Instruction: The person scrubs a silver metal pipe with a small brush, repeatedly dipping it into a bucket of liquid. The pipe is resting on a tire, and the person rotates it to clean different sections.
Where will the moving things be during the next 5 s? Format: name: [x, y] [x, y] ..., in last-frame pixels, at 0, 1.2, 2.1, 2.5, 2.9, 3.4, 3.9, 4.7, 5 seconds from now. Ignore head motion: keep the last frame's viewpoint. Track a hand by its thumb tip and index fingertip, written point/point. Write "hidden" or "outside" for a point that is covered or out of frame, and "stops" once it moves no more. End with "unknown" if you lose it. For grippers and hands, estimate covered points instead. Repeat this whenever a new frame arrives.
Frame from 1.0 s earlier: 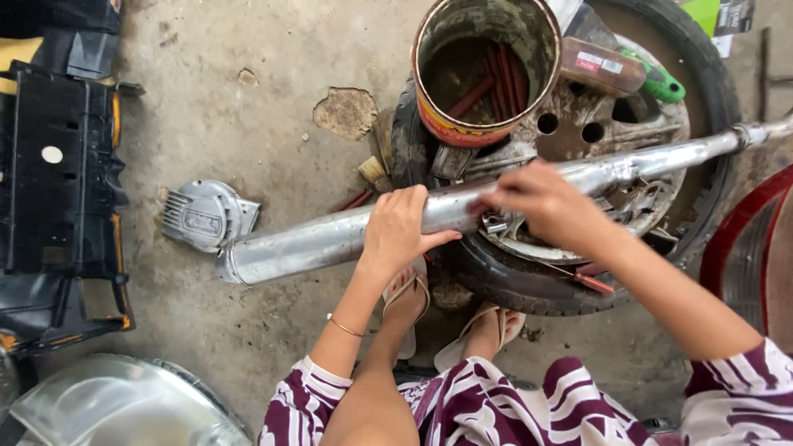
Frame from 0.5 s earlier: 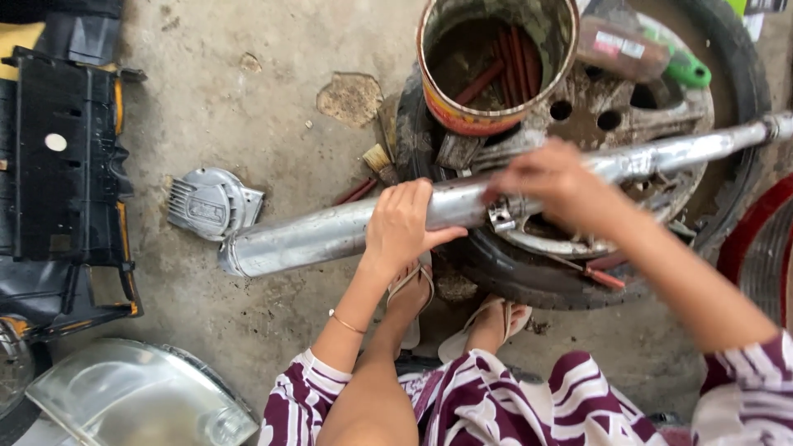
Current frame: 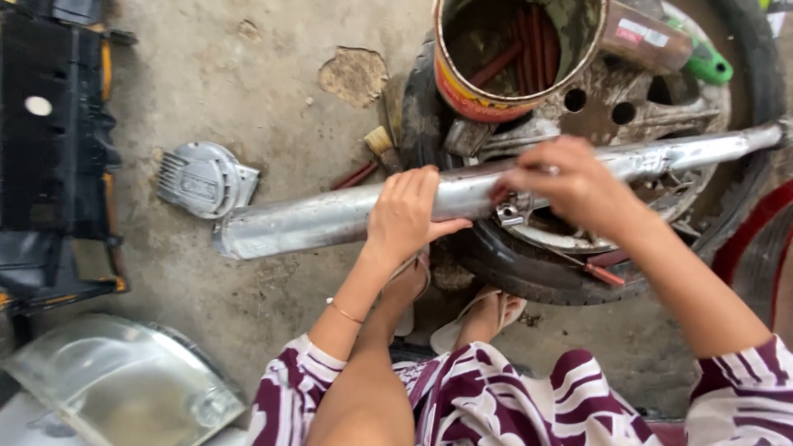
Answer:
silver metal exhaust pipe: [493, 188] [495, 189] [497, 191] [502, 185] [500, 186] [506, 186] [522, 182] [518, 179] [514, 178]
small reddish-brown scrubbing stick: [504, 190] [509, 195] [513, 188] [472, 195] [503, 190] [513, 207] [502, 206] [538, 163] [524, 169]
right hand: [518, 183]/[503, 183] [532, 184]/[514, 182] [543, 186]/[512, 192] [495, 185]/[465, 195] [535, 184]/[504, 193] [555, 204]/[525, 203] [531, 198]/[506, 199] [569, 169]/[546, 165] [548, 171]/[528, 172]

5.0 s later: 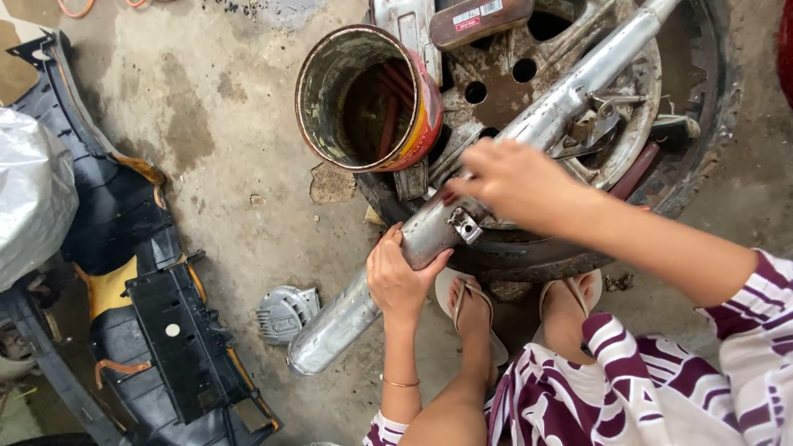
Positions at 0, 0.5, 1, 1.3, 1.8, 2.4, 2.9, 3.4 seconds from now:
silver metal exhaust pipe: [466, 195] [465, 191] [464, 194] [463, 193] [463, 192] [461, 192] [459, 196] [449, 208]
small reddish-brown scrubbing stick: [454, 192] [444, 174] [477, 201] [468, 208] [462, 204] [456, 199] [471, 207] [460, 180]
right hand: [472, 181]/[460, 190] [464, 174]/[459, 185] [515, 211]/[482, 199] [488, 219]/[470, 208] [469, 212]/[472, 212] [470, 206]/[477, 211] [487, 214]/[491, 216] [480, 170]/[463, 172]

